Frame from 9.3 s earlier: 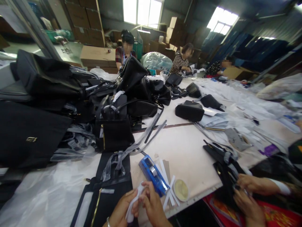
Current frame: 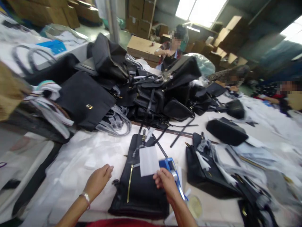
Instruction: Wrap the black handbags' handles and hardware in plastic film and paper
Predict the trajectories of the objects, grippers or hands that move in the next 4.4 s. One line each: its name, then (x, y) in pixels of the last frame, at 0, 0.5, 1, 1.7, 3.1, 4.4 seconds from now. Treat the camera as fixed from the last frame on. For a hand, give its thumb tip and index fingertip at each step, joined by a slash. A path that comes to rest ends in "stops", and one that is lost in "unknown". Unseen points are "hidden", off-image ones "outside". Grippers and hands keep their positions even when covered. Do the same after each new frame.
white wrapping paper sheet: (149, 161) (169, 141) (142, 163) (129, 177) (122, 180) (125, 180)
right hand: (153, 169)/(154, 176) (177, 147)/(177, 149) (149, 170)/(148, 175) (139, 182)/(139, 181) (130, 166)/(130, 167) (139, 162)/(135, 161)

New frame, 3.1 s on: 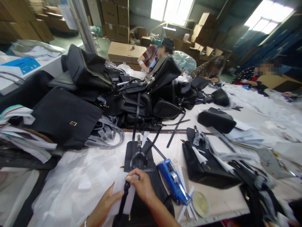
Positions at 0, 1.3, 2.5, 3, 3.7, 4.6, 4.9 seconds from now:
white wrapping paper sheet: (122, 197) (124, 197) (129, 187) (130, 193) (133, 186) (139, 191) (138, 188)
left hand: (123, 191)/(127, 178) (126, 186)/(129, 180) (135, 192)/(134, 186) (134, 187)/(137, 197) (135, 183)/(136, 183) (139, 190)/(139, 184) (142, 190)/(140, 192)
right hand: (128, 180)/(129, 180) (137, 173)/(134, 172) (134, 178)/(134, 185) (134, 184)/(133, 182) (136, 177)/(134, 177) (143, 184)/(139, 182) (163, 188)/(159, 177)

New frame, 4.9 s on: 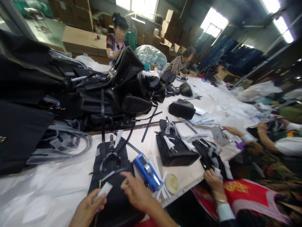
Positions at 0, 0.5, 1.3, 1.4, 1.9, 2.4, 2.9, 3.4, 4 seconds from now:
white wrapping paper sheet: (103, 193) (101, 195) (93, 204) (93, 203) (93, 196) (88, 202) (80, 207) (88, 201) (77, 215)
left hand: (107, 193)/(106, 196) (107, 196)/(107, 196) (102, 191)/(103, 198) (101, 191)/(102, 198) (100, 192)/(103, 195) (93, 192)/(98, 195) (86, 193)/(91, 195) (92, 193)/(98, 192) (70, 210)/(86, 205)
right hand: (129, 183)/(126, 173) (158, 179)/(159, 183) (165, 191)/(164, 194) (157, 189)/(155, 189) (103, 188)/(99, 192) (100, 187)/(100, 185) (97, 184)/(95, 185) (89, 185)/(91, 188) (80, 217)/(85, 209)

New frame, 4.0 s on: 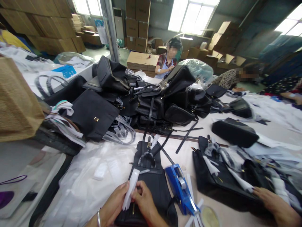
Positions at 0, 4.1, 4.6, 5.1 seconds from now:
white wrapping paper sheet: (131, 189) hidden hidden (138, 189)
right hand: (131, 193)/(133, 189) (203, 202)/(201, 206) (204, 213)/(204, 217) (205, 223)/outside

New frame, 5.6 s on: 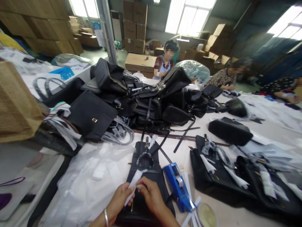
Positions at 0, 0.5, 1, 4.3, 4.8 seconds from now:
white wrapping paper sheet: (133, 186) (131, 186) (127, 188) (123, 185) (123, 185)
left hand: (136, 186)/(135, 192) (132, 184)/(134, 189) (129, 184)/(130, 188) outside unknown
right hand: (140, 186)/(137, 190) (137, 183)/(137, 175) (135, 180)/(135, 175) unknown

